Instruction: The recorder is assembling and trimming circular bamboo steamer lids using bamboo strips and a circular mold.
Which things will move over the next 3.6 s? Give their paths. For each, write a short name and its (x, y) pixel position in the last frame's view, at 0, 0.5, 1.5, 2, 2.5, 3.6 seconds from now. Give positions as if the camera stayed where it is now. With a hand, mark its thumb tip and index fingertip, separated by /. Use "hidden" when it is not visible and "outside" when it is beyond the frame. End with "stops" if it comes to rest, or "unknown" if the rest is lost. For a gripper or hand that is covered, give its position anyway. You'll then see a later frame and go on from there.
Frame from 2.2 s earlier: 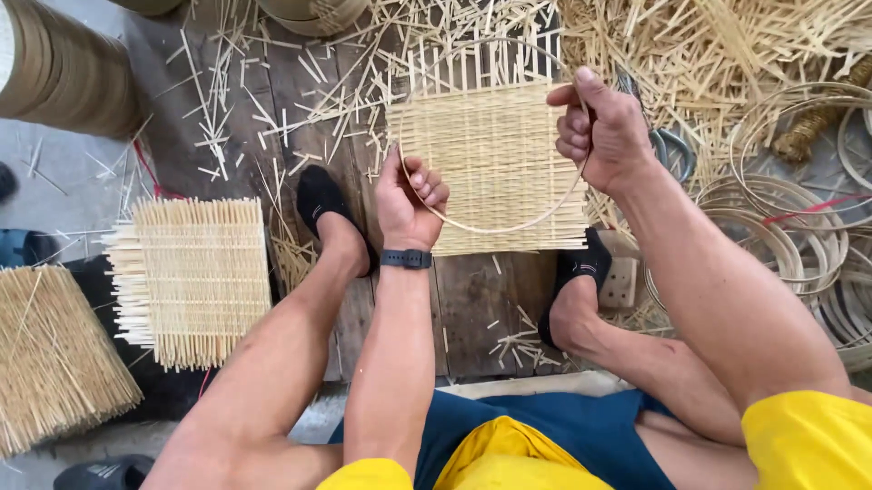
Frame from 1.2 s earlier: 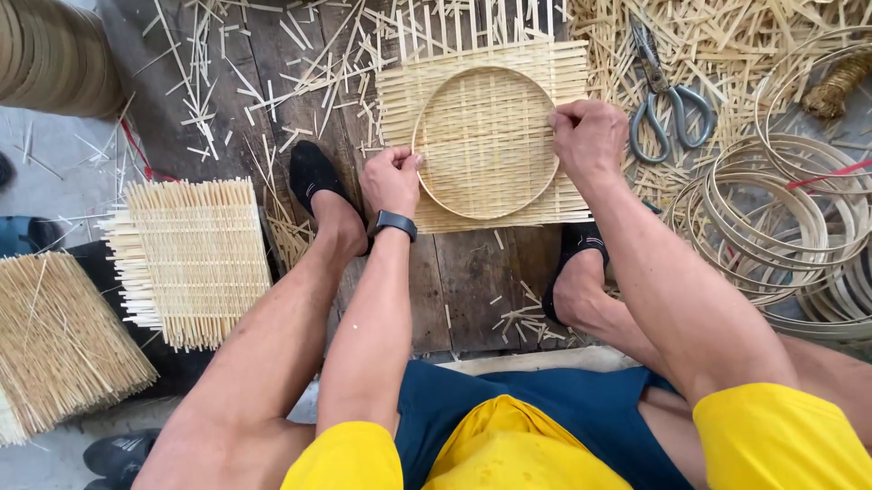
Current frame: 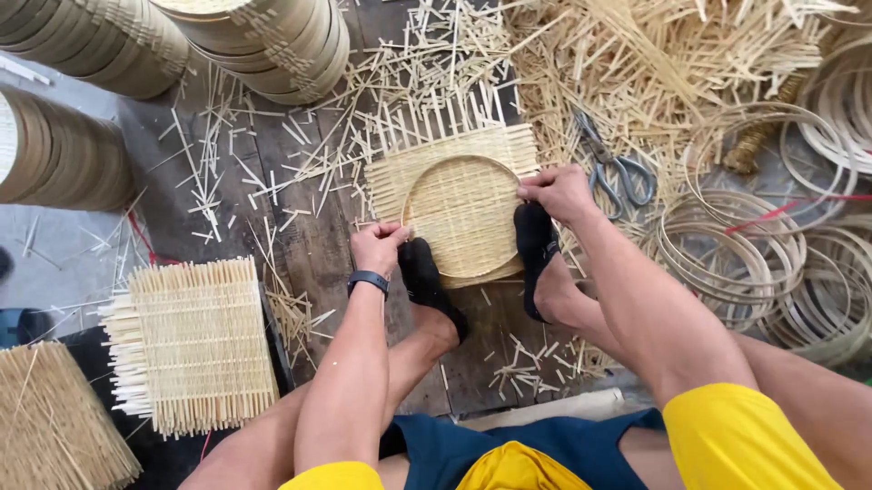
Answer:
woven bamboo mat: (461, 211) (457, 195) (462, 189) (460, 195) (456, 214) (458, 223)
left hand: (407, 230)/(401, 229) (446, 159)/(441, 152) (445, 160)/(442, 158) (447, 159)/(447, 152) (437, 166)/(431, 183) (395, 202)/(395, 222)
right hand: (523, 192)/(528, 183) (445, 288)/(436, 226) (456, 268)/(437, 229) (468, 181)/(461, 163) (467, 149)/(479, 155) (392, 186)/(431, 189)

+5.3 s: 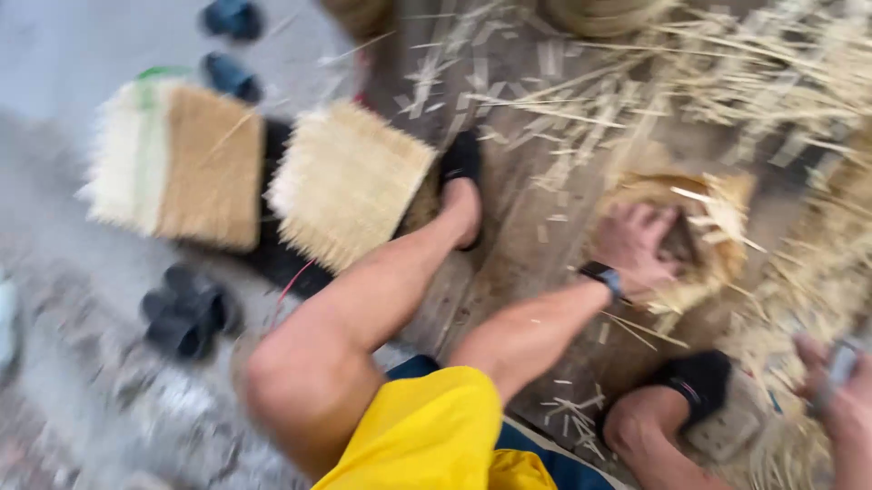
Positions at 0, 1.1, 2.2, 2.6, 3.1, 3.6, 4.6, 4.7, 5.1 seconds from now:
thin bamboo hoop: (672, 245) (637, 254) (641, 251) (650, 257) (644, 259) (642, 249) (650, 253) stops
woven bamboo mat: (677, 242) (645, 253) (642, 252) (652, 253) (643, 256) (647, 243) (655, 246) (654, 247) (651, 253)
round wooden mold: (674, 242) (637, 254) (642, 252) (651, 257) (645, 260) (645, 251) stops
large metal scissors: hidden (725, 300) (739, 277) (750, 272) (750, 284) (748, 279) (750, 261) (740, 271) (748, 276)
left hand: (681, 267)/(675, 205) (656, 275)/(629, 213) (611, 274)/(667, 226) (655, 290)/(648, 203) (619, 295)/(683, 231) (653, 299)/(677, 211) (658, 283)/(640, 203) (655, 285)/(644, 201) (629, 285)/(663, 208)

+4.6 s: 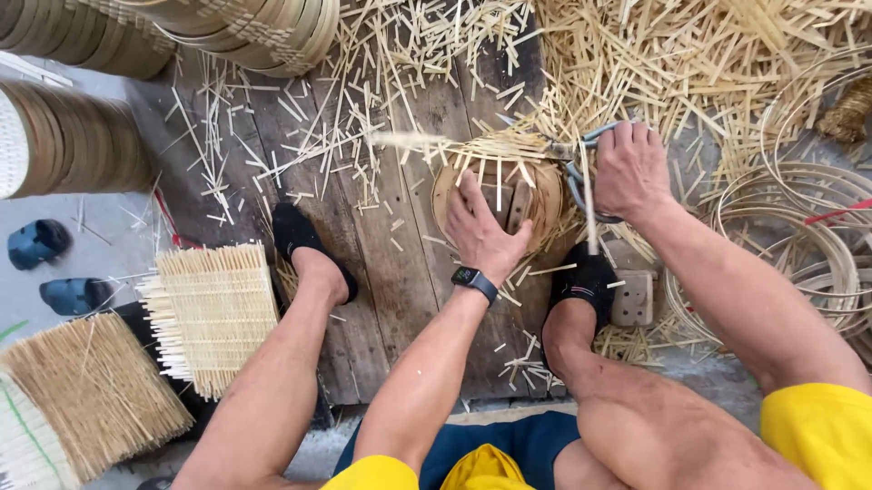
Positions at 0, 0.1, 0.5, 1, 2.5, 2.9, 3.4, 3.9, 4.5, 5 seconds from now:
thin bamboo hoop: (496, 204) (494, 206) (494, 205) (490, 207) (502, 212) (502, 216) (491, 201) (497, 180) (498, 187) (400, 216)
woven bamboo mat: (496, 196) (494, 198) (494, 205) (490, 207) hidden hidden hidden (491, 174) (498, 181) (400, 216)
round wooden mold: (497, 204) (496, 206) (494, 205) (490, 207) (502, 212) (502, 216) (491, 201) (508, 190) (510, 193) (557, 212)
large metal scissors: (575, 158) (579, 168) (586, 169) (591, 173) (663, 123) stops
left hand: (524, 222)/(456, 172) (521, 226)/(457, 169) (501, 240)/(474, 165) (501, 257)/(505, 172) (447, 166)/(445, 162) (447, 205)/(439, 203) (468, 242)/(472, 238) (465, 227)/(458, 198) (483, 154)/(483, 147) (321, 191)/(342, 210)
right hand: (591, 171)/(621, 150) (614, 171)/(629, 157) (598, 176)/(626, 156) (593, 191)/(636, 177) (553, 208)/(581, 200) (553, 218)/(570, 216) (540, 230)/(538, 236) (508, 235)/(566, 161) (496, 227)/(553, 167) (591, 234)/(562, 197)

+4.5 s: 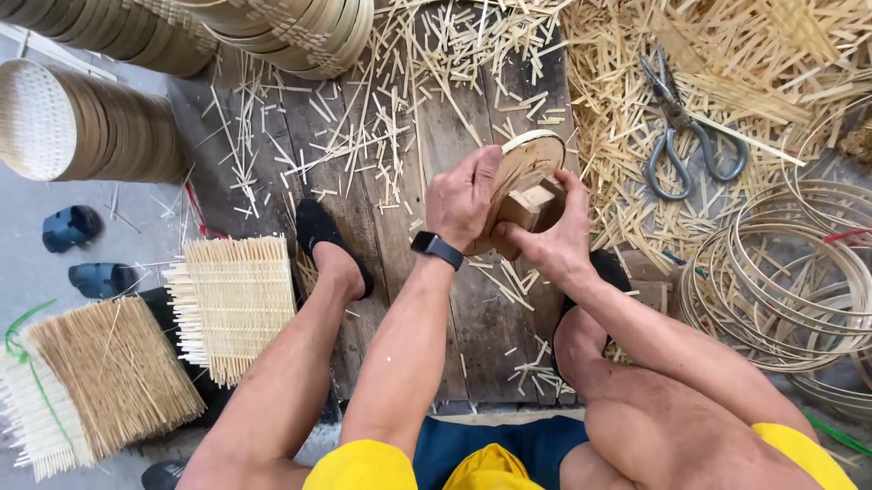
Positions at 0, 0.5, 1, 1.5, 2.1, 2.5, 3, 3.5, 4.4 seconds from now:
thin bamboo hoop: (507, 188) (411, 217) (420, 200) (483, 208) (488, 212) (489, 209) outside outside hidden
woven bamboo mat: (507, 182) (411, 217) (420, 200) (483, 208) (488, 212) (489, 209) outside outside outside
round wooden mold: (518, 195) (562, 215) (518, 217) hidden hidden hidden (507, 214) stops
left hand: (494, 156)/(494, 151) (338, 189)/(356, 209) (336, 207)/(353, 195) (417, 232)/(423, 218) (419, 213)/(419, 211) (407, 228)/(414, 202) (330, 80)/(346, 50) (219, 24)/(220, 4) (274, 329)/(266, 329)
right hand: (504, 228)/(560, 173) (595, 236)/(568, 202) (605, 215)/(586, 194) (562, 215)/(568, 197) (552, 224)/(557, 201) (570, 213)/(571, 197) (560, 274)/(559, 264) (559, 279)/(560, 270) (560, 270)/(563, 264)

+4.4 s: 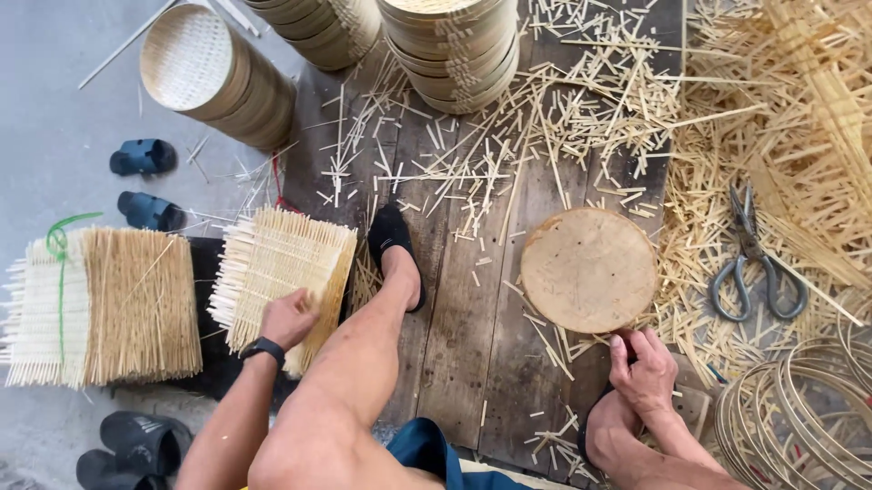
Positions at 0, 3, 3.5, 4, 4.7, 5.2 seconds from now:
thin bamboo hoop: hidden (334, 82) (271, 96) (294, 104) stops
woven bamboo mat: (439, 4) (337, 79) (272, 95) (295, 104) stops
woven bamboo mat: (293, 283) (618, 297) (618, 297) (618, 297) (610, 278) (611, 268)
stack of round bamboo lids: (450, 52) (351, 106) (304, 112) (312, 106) stops
left hand: (316, 304)/(306, 301) (391, 196)/(406, 173) (313, 226)/(336, 203) (367, 228)/(358, 219) (540, 274)/(535, 263) (538, 266)/(532, 257)

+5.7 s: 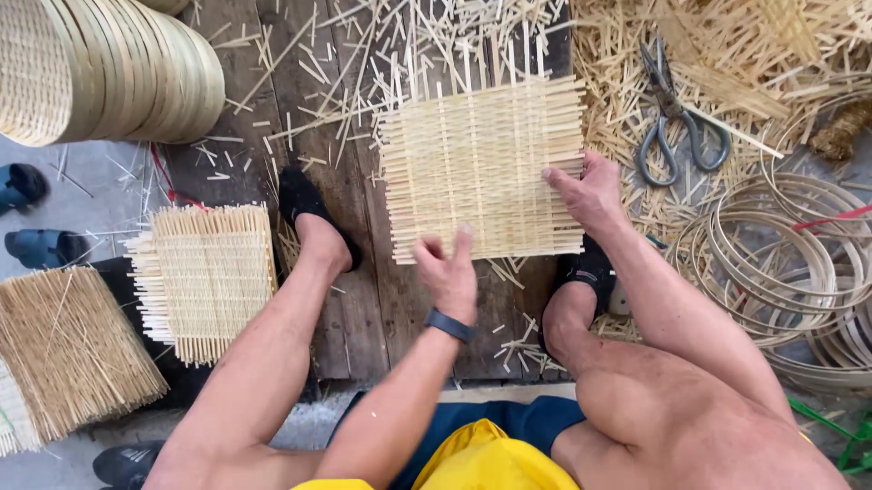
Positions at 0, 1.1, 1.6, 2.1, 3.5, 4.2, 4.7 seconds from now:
woven bamboo mat: (484, 170) (484, 191) stops
thin bamboo hoop: hidden outside (652, 245) (600, 306) (476, 196) (488, 190) (495, 195)
left hand: (463, 227)/(436, 236) (553, 273)/(545, 272) (528, 168)/(554, 163) (471, 148)/(493, 223) (395, 184)/(398, 183) (425, 194)/(417, 190) (430, 198)/(420, 191)
right hand: (545, 174)/(548, 160) outside (690, 186)/(705, 111) (511, 221)/(515, 209) (551, 168)/(558, 157) (556, 169)/(561, 162) (560, 172)/(567, 168)

